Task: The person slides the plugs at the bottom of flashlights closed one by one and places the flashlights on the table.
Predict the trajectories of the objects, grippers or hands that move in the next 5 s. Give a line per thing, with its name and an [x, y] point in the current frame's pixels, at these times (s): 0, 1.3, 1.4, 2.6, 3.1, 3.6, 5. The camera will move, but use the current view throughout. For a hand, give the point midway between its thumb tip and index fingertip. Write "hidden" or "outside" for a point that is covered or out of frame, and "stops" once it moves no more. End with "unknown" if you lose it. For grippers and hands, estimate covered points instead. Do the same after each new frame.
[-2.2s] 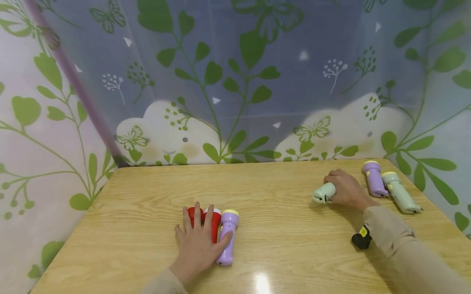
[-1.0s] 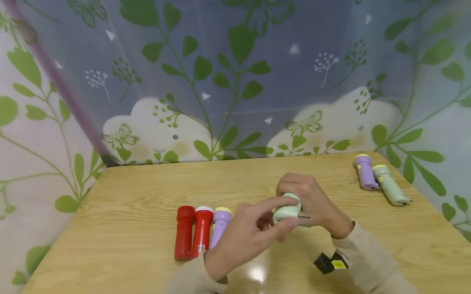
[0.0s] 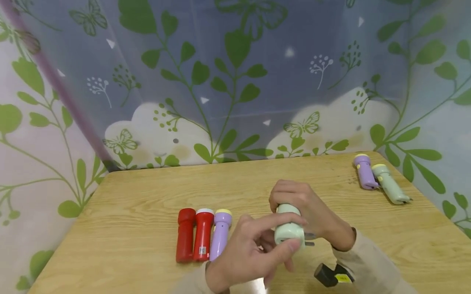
pale green flashlight: hidden [239, 239] [237, 241] [223, 244] [214, 249] [212, 246] [227, 239]
left hand: [297, 232] [222, 212] [223, 214] unknown
right hand: [270, 209] [252, 228] [252, 228] [257, 219] [246, 224] [250, 222] [279, 208]

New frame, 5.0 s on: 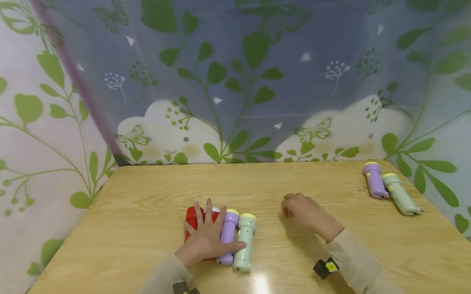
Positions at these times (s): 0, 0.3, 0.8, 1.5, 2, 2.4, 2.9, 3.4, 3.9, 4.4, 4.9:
purple flashlight with yellow rim: [375, 180] [375, 180] [375, 181] [354, 177] [340, 182] [326, 194] [304, 220] [292, 234] [293, 237] [294, 232] [296, 231]
right hand: [287, 211] [341, 174] [365, 173] [348, 174] [330, 180] [312, 188] [287, 208] [279, 220] stops

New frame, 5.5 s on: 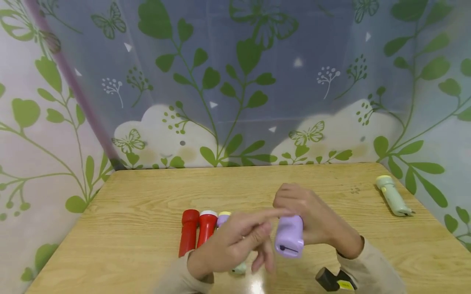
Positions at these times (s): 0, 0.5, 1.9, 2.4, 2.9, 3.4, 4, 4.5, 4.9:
purple flashlight with yellow rim: hidden [287, 231] [259, 244] [260, 241] [257, 245] stops
pale green flashlight: [392, 196] [392, 196] [392, 196] [392, 196] [392, 196] [392, 195] [386, 194] [374, 199] [362, 205]
left hand: [276, 216] [238, 203] unknown
right hand: [274, 218] [270, 217] [258, 219] [259, 217] [316, 183] [380, 184] [377, 190] [370, 198] [352, 203]

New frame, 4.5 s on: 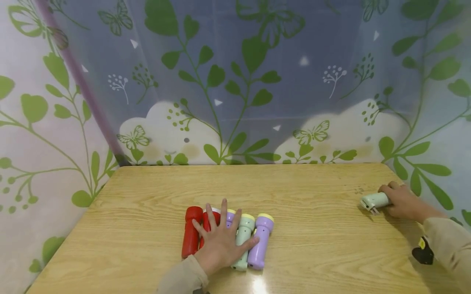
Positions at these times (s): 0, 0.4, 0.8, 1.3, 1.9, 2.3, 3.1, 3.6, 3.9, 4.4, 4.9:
pale green flashlight: [379, 199] [366, 205] [336, 199] [304, 200] [296, 214] [294, 217] [296, 220] [297, 220] [295, 220] [293, 244] hidden
left hand: [248, 219] [250, 219] [269, 211] [285, 205] [301, 219] [302, 225] [303, 224] [299, 224] [297, 225] [233, 216] unknown
right hand: [374, 199] [356, 203] [322, 196] [291, 197] [279, 208] [276, 211] [278, 212] [278, 211] [276, 213] [290, 229] unknown

